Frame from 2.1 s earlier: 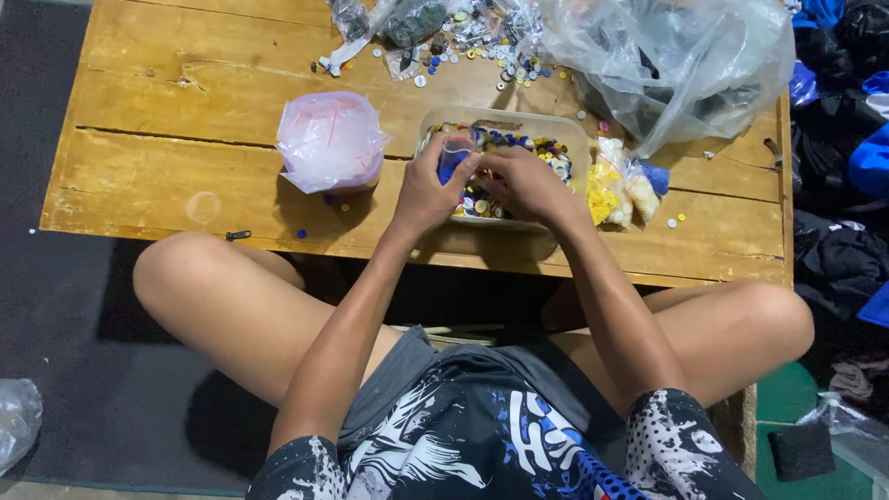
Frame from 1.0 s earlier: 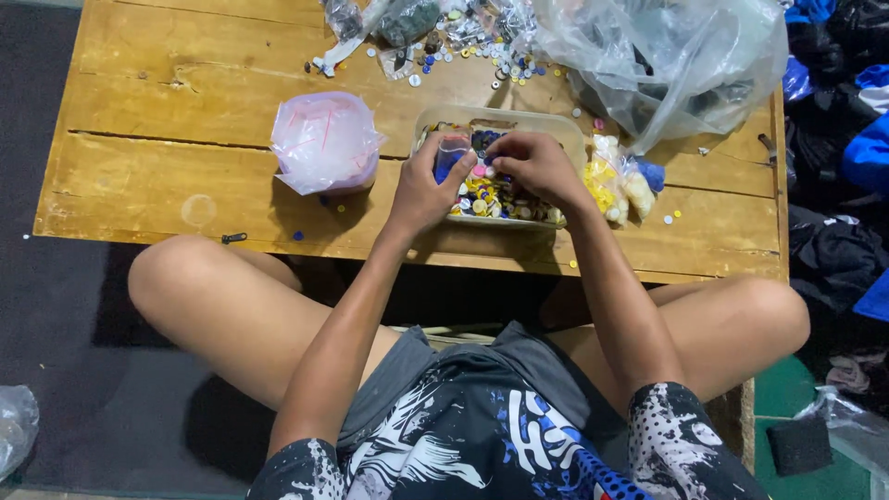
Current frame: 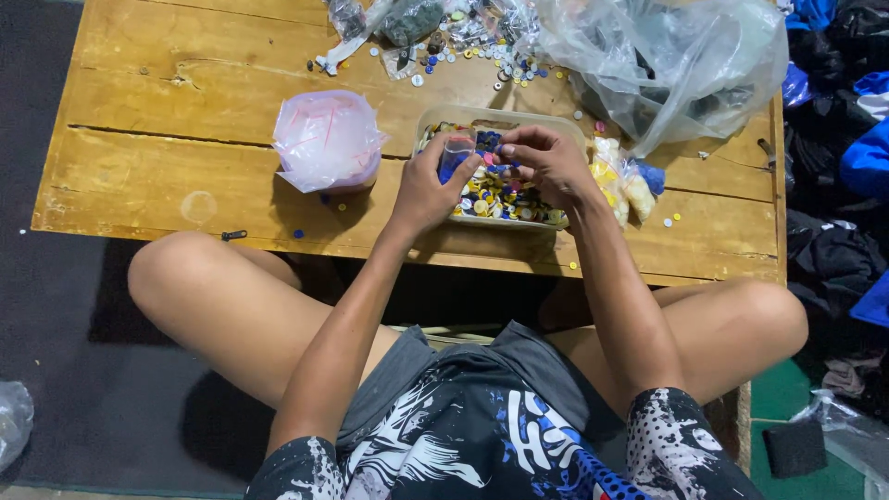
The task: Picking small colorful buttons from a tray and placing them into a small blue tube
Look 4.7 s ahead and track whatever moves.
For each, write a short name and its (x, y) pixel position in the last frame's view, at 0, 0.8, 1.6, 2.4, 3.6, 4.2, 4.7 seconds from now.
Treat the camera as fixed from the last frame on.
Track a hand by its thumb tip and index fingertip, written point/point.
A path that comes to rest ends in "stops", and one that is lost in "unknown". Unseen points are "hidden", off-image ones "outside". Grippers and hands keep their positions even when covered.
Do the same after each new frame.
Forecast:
small clear bag of blue buttons: (454, 160) (455, 160) (456, 160) (472, 176) (458, 156) (454, 156) (460, 161)
left hand: (482, 156)/(471, 145) (481, 156)/(471, 142) (483, 157)/(472, 144) (482, 192)/(485, 163) (475, 170)/(467, 128) (476, 162)/(468, 139) (481, 169)/(477, 144)
right hand: (499, 152)/(504, 140) (517, 152)/(502, 124) (503, 138)/(504, 119) (501, 155)/(488, 142) (505, 151)/(494, 136) (505, 167)/(498, 157) (509, 159)/(503, 145)

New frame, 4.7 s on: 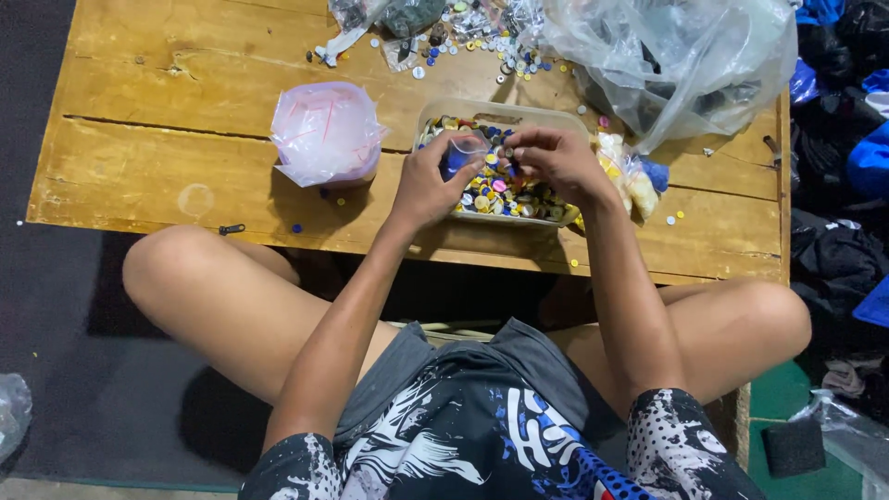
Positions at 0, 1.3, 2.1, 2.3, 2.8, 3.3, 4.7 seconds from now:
left hand: (484, 165)/(480, 139) (479, 159)/(482, 145) (472, 142)/(471, 137) (476, 144)/(473, 137) (480, 150)/(476, 140) (486, 159)/(480, 144) (487, 157)/(480, 145)
right hand: (512, 155)/(506, 141) (525, 127)/(512, 121) (506, 156)/(498, 143) (516, 148)/(510, 135) (526, 148)/(523, 136) (531, 159)/(516, 154) (533, 175)/(521, 170)

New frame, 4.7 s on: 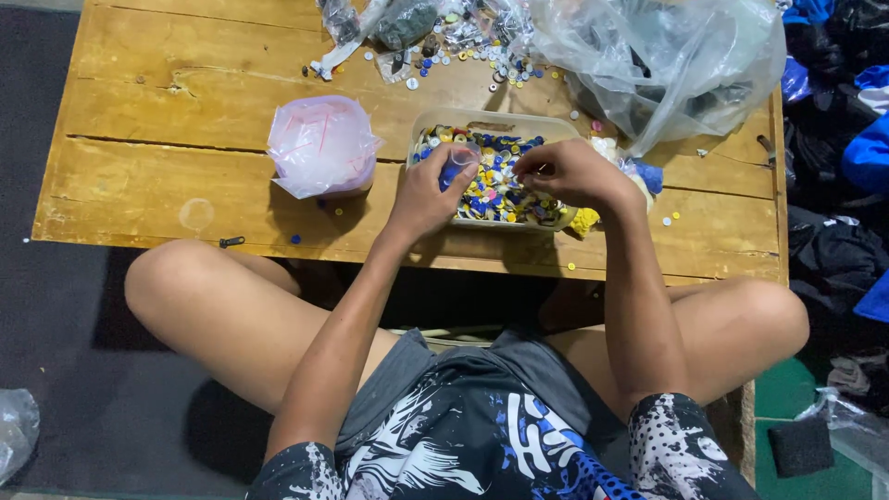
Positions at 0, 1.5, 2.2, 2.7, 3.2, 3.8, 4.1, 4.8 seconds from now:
left hand: (479, 165)/(473, 153) (479, 167)/(474, 155) (479, 168)/(473, 154) (479, 168)/(473, 154) (482, 188)/(479, 164) (476, 192)/(478, 167) (484, 186)/(481, 166) (481, 179)/(480, 160)
right hand: (526, 181)/(514, 176) (495, 176)/(487, 162) (503, 168)/(505, 160) (502, 162)/(506, 147) (494, 159)/(491, 144) (492, 158)/(487, 145) (502, 153)/(490, 142) (533, 186)/(522, 177)

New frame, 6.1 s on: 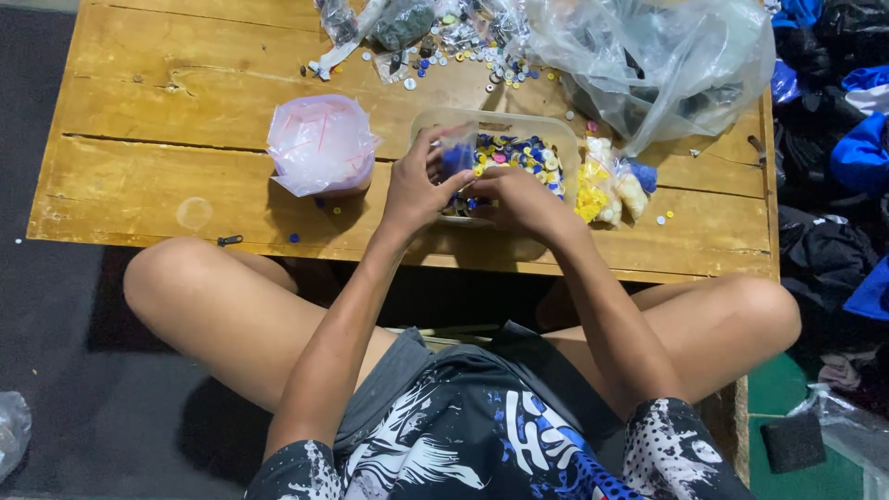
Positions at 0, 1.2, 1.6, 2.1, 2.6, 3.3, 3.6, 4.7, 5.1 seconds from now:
small clear bag of blue buttons: (456, 157) (467, 173) (464, 172) (452, 163) (453, 165) (461, 171) (467, 181) (433, 155) (441, 157)
left hand: (470, 173)/(452, 125) (466, 189)/(486, 161) (479, 182)/(473, 163) (473, 168)/(467, 147) (481, 169)/(470, 151) (479, 177)/(475, 161) (480, 195)/(478, 171) (459, 144)/(449, 137) (463, 151)/(454, 145)
right hand: (479, 204)/(461, 200) (496, 151)/(478, 145) (510, 140)/(497, 130) (484, 207)/(476, 197) (502, 175)/(499, 169) (517, 153)/(514, 142) (490, 162)/(484, 152) (462, 190)/(453, 180) (492, 177)/(491, 158)

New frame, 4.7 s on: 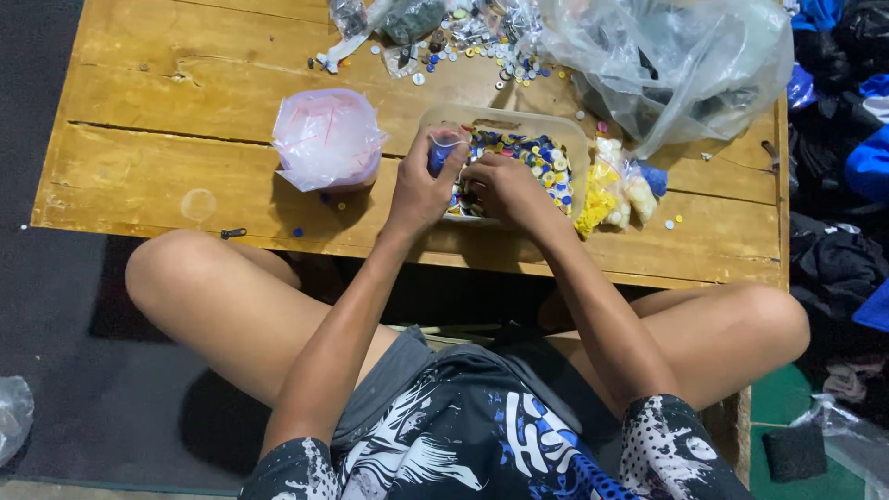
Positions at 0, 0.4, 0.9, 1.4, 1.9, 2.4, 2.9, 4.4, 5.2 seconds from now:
small clear bag of blue buttons: (442, 153) (449, 155) (451, 155) (464, 164) (472, 174) (445, 154) (443, 153) (476, 167) (474, 167)
left hand: (469, 142)/(459, 134) (473, 150)/(464, 143) (474, 150)/(466, 141) (477, 158)/(484, 154) (481, 183)/(486, 162) (453, 138)/(461, 136) (446, 136)/(451, 134) (496, 164)/(489, 152) (496, 164)/(489, 152)
right hand: (470, 188)/(461, 178) (501, 175)/(500, 157) (489, 167)/(483, 154) (511, 149)/(502, 137) (506, 140)/(488, 131) (461, 151)/(471, 137) (499, 186)/(495, 176) (535, 151)/(525, 139) (519, 168)/(514, 166)

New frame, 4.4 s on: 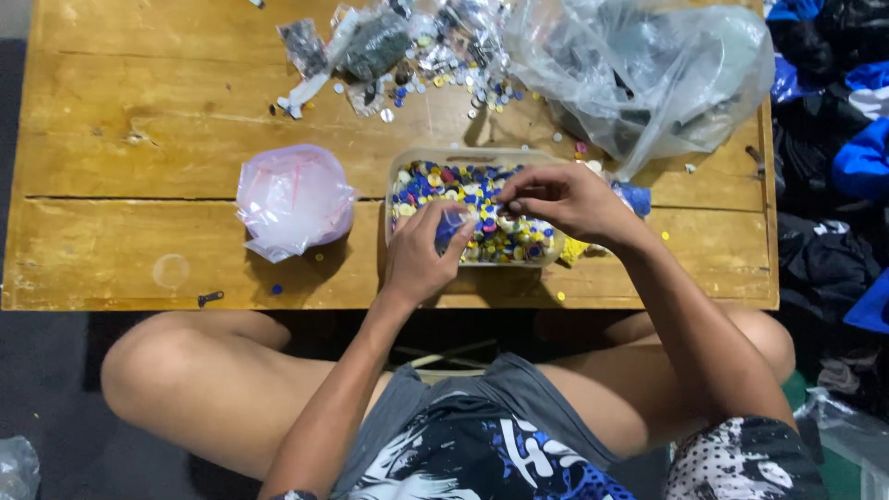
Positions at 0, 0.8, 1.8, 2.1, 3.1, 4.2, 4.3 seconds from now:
small clear bag of blue buttons: (453, 228) (450, 228) (448, 223) (463, 233) (435, 219) (457, 234) (459, 237)
left hand: (473, 225)/(466, 209) (473, 226)/(465, 210) (450, 243)/(452, 206) (461, 253)/(469, 213) (455, 222)/(447, 199) (470, 244)/(461, 220) (470, 252)/(463, 227)
right hand: (513, 208)/(502, 197) (500, 217)/(495, 215) (488, 188)/(480, 181) (482, 208)/(471, 202) (490, 203)/(482, 188) (488, 205)/(480, 192) (479, 217)/(467, 204)

